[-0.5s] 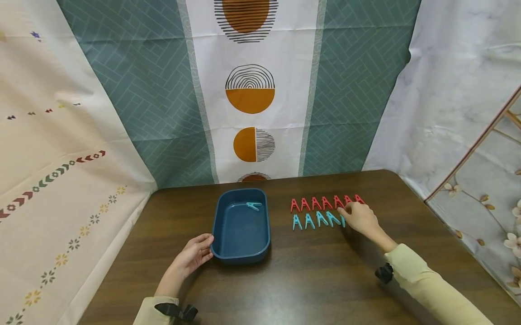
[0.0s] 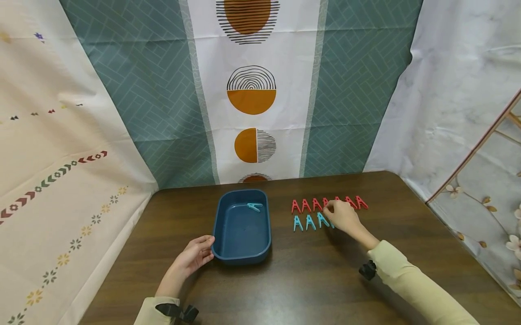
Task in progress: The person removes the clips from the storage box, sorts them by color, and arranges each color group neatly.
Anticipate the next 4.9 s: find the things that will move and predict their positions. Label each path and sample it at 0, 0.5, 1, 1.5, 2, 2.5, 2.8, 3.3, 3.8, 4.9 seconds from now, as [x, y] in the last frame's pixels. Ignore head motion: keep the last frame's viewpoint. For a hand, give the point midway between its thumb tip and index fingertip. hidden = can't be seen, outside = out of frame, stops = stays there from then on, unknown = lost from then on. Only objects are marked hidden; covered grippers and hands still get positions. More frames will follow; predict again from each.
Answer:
light blue clothespin: [254, 207] [254, 207] [254, 207] [254, 207] [254, 207] [250, 209] [248, 211] [244, 213] [240, 209] [264, 203]
right hand: [323, 210] [312, 212] [294, 210] [269, 204] [248, 204] [247, 212] [247, 211] [245, 214] [240, 210] [262, 205]

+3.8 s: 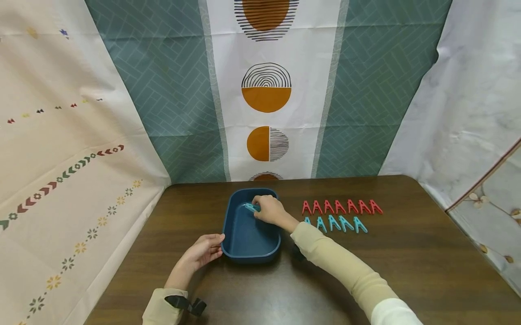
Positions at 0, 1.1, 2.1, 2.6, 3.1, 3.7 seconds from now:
light blue clothespin: [251, 208] [275, 203] [304, 207] [320, 208] [340, 213] [363, 215]
right hand: [250, 209] [273, 205] [302, 208] [318, 209] [339, 213] [361, 217]

